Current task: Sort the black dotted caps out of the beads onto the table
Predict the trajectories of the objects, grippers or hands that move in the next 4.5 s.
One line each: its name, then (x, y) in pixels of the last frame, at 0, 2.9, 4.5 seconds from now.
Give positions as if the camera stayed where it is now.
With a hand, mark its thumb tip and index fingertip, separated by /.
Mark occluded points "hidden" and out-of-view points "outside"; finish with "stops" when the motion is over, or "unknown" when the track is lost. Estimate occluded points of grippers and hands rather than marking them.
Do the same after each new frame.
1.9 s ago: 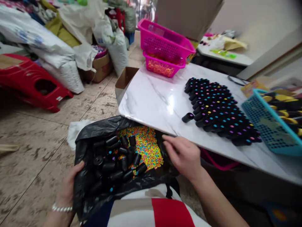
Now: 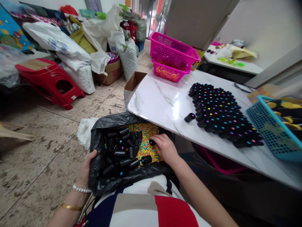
black cap with purple dot: (152, 142) (158, 146) (188, 119)
right hand: (156, 143)/(149, 138) (163, 149)/(158, 143) (154, 148)/(153, 147)

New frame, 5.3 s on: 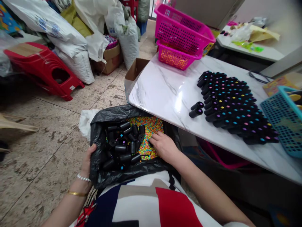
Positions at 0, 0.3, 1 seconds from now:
right hand: (153, 143)/(151, 144) (156, 150)/(150, 143) (157, 148)/(151, 145)

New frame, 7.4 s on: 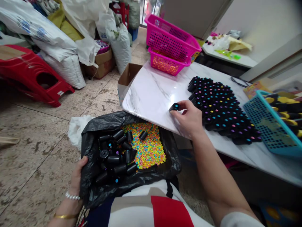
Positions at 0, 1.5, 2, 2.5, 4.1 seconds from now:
black cap with blue dot: hidden (148, 148) (164, 137) (176, 123) (180, 116)
right hand: (174, 110)/(178, 106) (152, 150)/(145, 144) (165, 141)/(165, 132) (177, 127)/(177, 121) (145, 152)/(138, 148)

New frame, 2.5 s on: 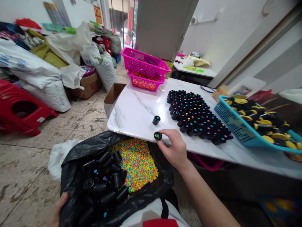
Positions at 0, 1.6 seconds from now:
black cap with blue dot: (158, 136) (160, 128)
right hand: (160, 139)/(158, 133) (134, 171)/(126, 168)

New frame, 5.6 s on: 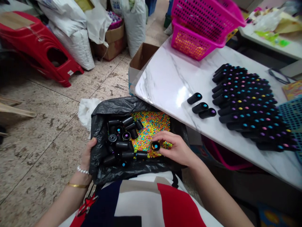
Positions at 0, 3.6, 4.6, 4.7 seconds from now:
black cap with blue dot: (156, 146) (214, 116) stops
black cap with blue dot: hidden hidden (151, 145) (158, 146)
left hand: (98, 138)/(104, 134) (102, 138)/(109, 133) (106, 143)/(115, 137) (106, 143)/(113, 137)
right hand: (159, 145)/(152, 140) (206, 144)/(210, 138) (157, 148)/(147, 142) (159, 150)/(153, 141)

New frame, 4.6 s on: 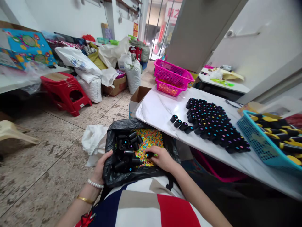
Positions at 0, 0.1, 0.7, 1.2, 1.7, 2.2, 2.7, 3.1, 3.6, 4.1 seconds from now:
black cap with blue dot: (174, 119) (174, 119) (174, 119) (174, 119) (174, 119) (174, 119) (174, 118) (176, 114) (179, 106) (184, 105)
black cap with blue dot: (178, 124) (178, 124) (178, 124) (178, 124) (178, 124) (178, 124) (178, 124) (179, 119) (180, 109) hidden
black cap with purple dot: (183, 127) (183, 127) (183, 127) (183, 127) (183, 127) (183, 127) (183, 127) (178, 124) (179, 113) hidden
black cap with blue dot: (189, 130) (189, 130) (189, 130) (189, 130) (189, 130) (189, 130) (189, 130) (184, 123) (185, 113) (186, 111)
black cap with blue dot: (149, 155) (154, 153) (150, 153) (157, 151) (175, 138) (174, 126) (175, 125) (173, 119) (176, 108) (180, 105)
left hand: (115, 152)/(121, 149) (115, 153)/(119, 150) (112, 153)/(117, 149) (113, 152)/(116, 150) (124, 143)/(118, 129) (173, 128)/(172, 120) (176, 131)/(174, 112) (175, 125)/(177, 114) (176, 114)/(180, 104) (181, 110)/(182, 99)
right hand: (153, 157)/(145, 152) (154, 157)/(149, 149) (154, 153)/(148, 151) (156, 157)/(155, 149) (173, 141)/(174, 135) (176, 131)/(176, 126) (185, 135)/(191, 129) (177, 125)/(181, 122) (178, 117)/(186, 112) (178, 115)/(186, 111)

